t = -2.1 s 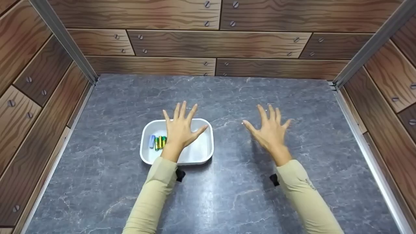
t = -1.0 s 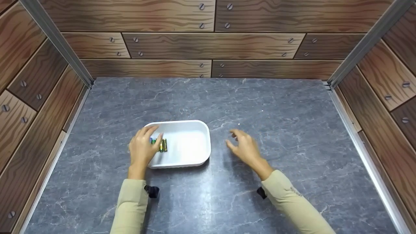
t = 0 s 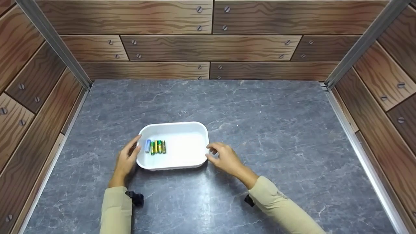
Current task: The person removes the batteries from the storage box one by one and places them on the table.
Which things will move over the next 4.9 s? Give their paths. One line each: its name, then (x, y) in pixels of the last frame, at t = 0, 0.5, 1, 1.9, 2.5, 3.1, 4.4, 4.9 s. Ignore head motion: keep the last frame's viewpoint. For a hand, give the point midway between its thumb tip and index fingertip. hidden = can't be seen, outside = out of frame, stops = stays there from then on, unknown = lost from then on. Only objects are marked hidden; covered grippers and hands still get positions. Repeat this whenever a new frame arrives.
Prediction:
white plastic storage box: (172, 146) (173, 146) (181, 146) (187, 145) (188, 144) (192, 145) stops
gold and black battery: (164, 147) (164, 147) (164, 147) (164, 147) (164, 147) (175, 141) (182, 143) (192, 144)
left hand: (149, 143) (150, 143) (157, 143) (164, 143) stops
right hand: (213, 153) (205, 154) (198, 152) (189, 153) (187, 148) (188, 148) (191, 148) (200, 149)

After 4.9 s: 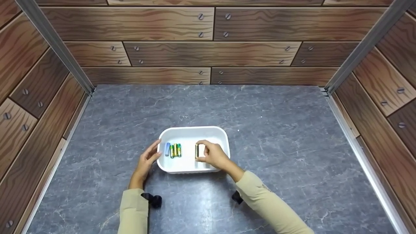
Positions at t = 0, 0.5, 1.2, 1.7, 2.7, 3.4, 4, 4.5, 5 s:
gold and black battery: (196, 151) (206, 149) (221, 147) (231, 146) (236, 150) stops
right hand: (202, 154) (212, 153) (226, 150) (235, 150) (241, 152) (241, 153) (241, 154) (241, 150) (234, 148)

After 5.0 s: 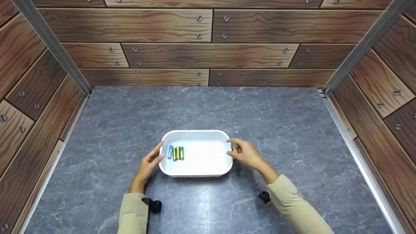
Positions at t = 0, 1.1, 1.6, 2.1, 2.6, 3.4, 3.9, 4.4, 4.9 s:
right hand: (232, 150) (208, 159) (200, 160) (193, 158) (190, 155) stops

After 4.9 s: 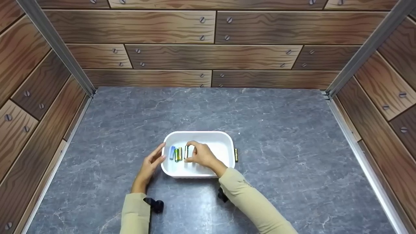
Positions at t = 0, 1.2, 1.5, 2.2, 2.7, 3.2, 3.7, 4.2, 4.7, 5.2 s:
green and gold battery: (187, 151) (200, 148) (206, 147) (221, 149) (230, 150) (238, 152) (240, 153) stops
right hand: (192, 155) (205, 151) (210, 150) (226, 152) (235, 153) (242, 155) (245, 157) (244, 158) (244, 158) (241, 152)

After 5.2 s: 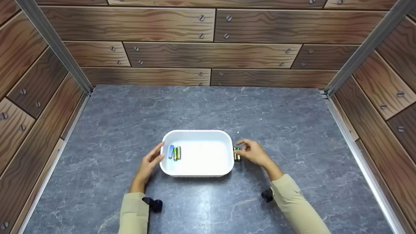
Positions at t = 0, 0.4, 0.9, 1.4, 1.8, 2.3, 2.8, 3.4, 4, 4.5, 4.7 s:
right hand: (240, 151) (235, 151) (221, 156) (211, 160) (203, 161) (196, 161) (191, 157) (186, 155) stops

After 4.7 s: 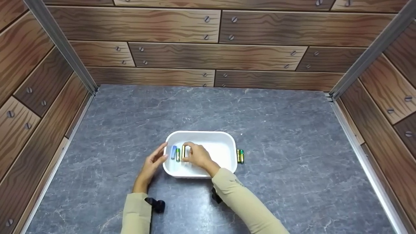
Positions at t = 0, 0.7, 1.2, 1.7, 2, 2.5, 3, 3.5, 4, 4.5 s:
gold battery: (183, 151) (189, 149) (196, 149) (204, 149) (211, 148) (220, 150) (229, 151) (238, 150) (242, 154) (245, 156)
right hand: (189, 155) (194, 152) (201, 152) (208, 152) (215, 151) (225, 153) (232, 154) (242, 153) (246, 157) (249, 159)

